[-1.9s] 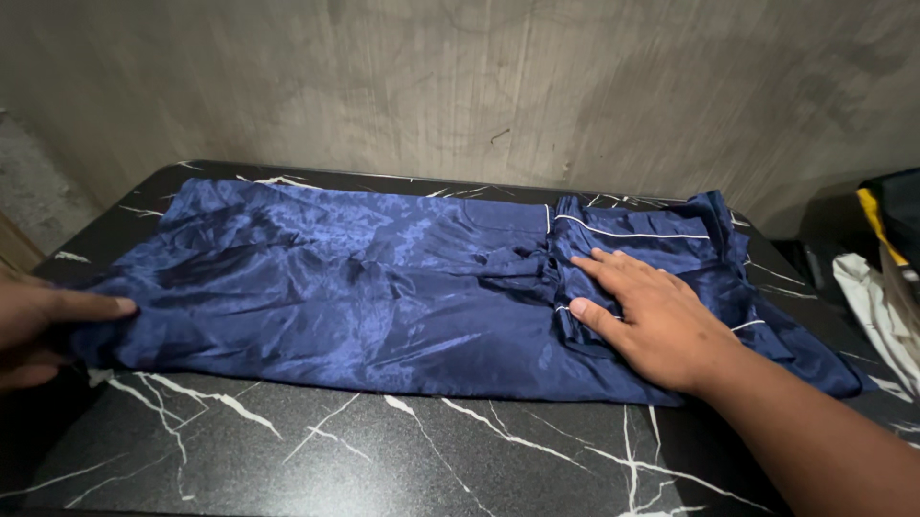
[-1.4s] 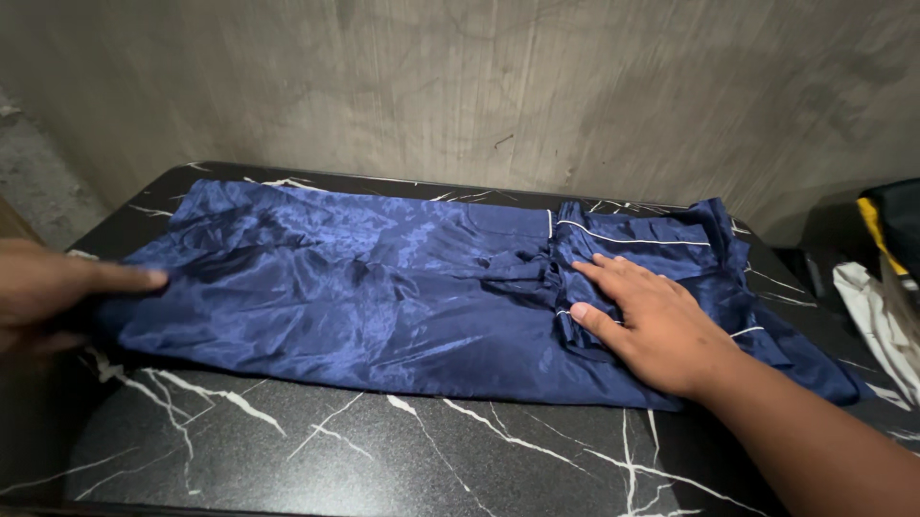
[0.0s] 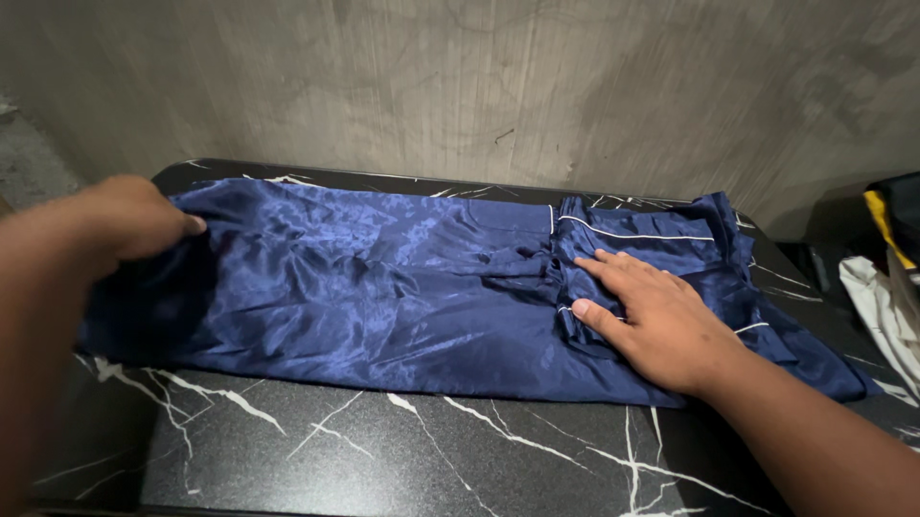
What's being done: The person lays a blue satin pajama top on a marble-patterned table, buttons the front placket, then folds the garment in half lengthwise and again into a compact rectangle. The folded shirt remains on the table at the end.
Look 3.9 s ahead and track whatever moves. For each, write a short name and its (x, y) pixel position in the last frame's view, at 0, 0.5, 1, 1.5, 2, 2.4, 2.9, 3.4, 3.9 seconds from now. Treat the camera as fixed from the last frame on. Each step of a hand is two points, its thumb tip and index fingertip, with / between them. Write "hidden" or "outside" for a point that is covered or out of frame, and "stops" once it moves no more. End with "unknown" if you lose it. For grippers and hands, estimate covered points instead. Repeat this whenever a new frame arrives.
blue satin pajama top: (454, 294) (454, 297) (456, 295) (462, 296) (492, 290) (582, 303) (591, 306) (577, 294) (587, 297)
left hand: (201, 227)/(149, 223) (209, 271)/(136, 242) (205, 277)/(135, 246) (222, 259)/(174, 245) (303, 156)/(273, 155) (524, 244)/(514, 237) (565, 174)/(517, 155) (569, 370)/(564, 315) (636, 347)/(597, 294)

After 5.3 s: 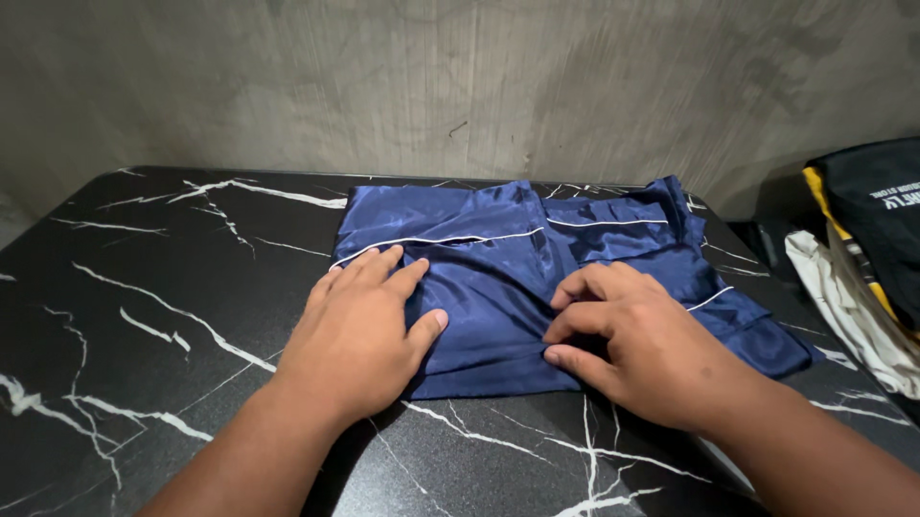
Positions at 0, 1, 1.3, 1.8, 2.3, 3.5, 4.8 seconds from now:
blue satin pajama top: (539, 287) (535, 292) (523, 296) (429, 308) (540, 324) (531, 322) (546, 323)
left hand: (442, 315)/(420, 256) (377, 232)/(370, 244) (360, 215)/(362, 229) (346, 97)/(342, 119) (605, 223)/(584, 206) (544, 281)/(541, 231) (525, 247)/(495, 189)
right hand: (554, 363)/(547, 339) (548, 328)/(548, 264) (527, 331)/(531, 267) (465, 268)/(466, 234) (630, 269)/(607, 289) (537, 277)/(544, 235) (575, 247)/(597, 192)

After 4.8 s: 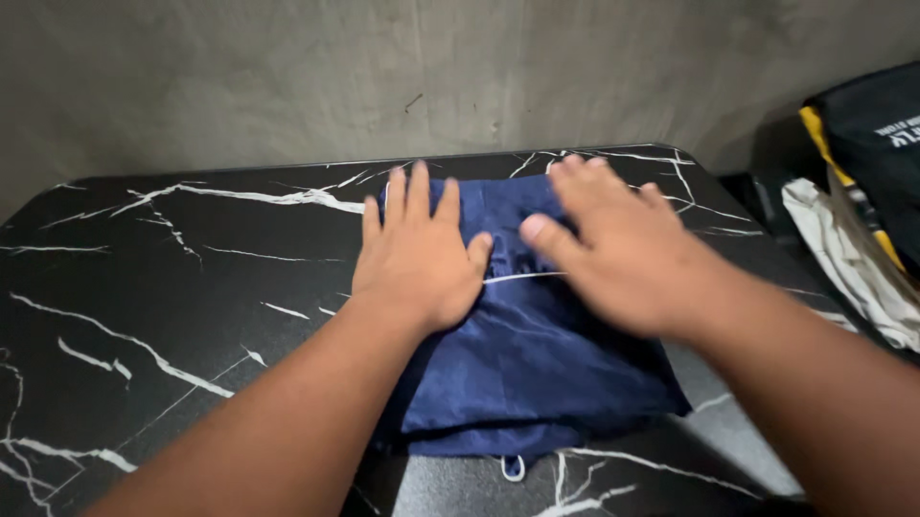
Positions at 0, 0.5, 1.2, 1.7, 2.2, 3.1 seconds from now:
blue satin pajama top: (517, 313) (493, 307) (493, 307) (497, 308) (519, 336) (461, 236)
left hand: (486, 235)/(451, 172) (478, 325)/(435, 246) (454, 299)/(417, 244) (439, 263)/(399, 266) (485, 257)/(497, 225) (362, 160)/(351, 135)
right hand: (538, 231)/(563, 165) (504, 335)/(526, 249) (502, 352)/(523, 266) (489, 349)/(521, 255) (543, 237)/(464, 160) (521, 134)/(523, 103)

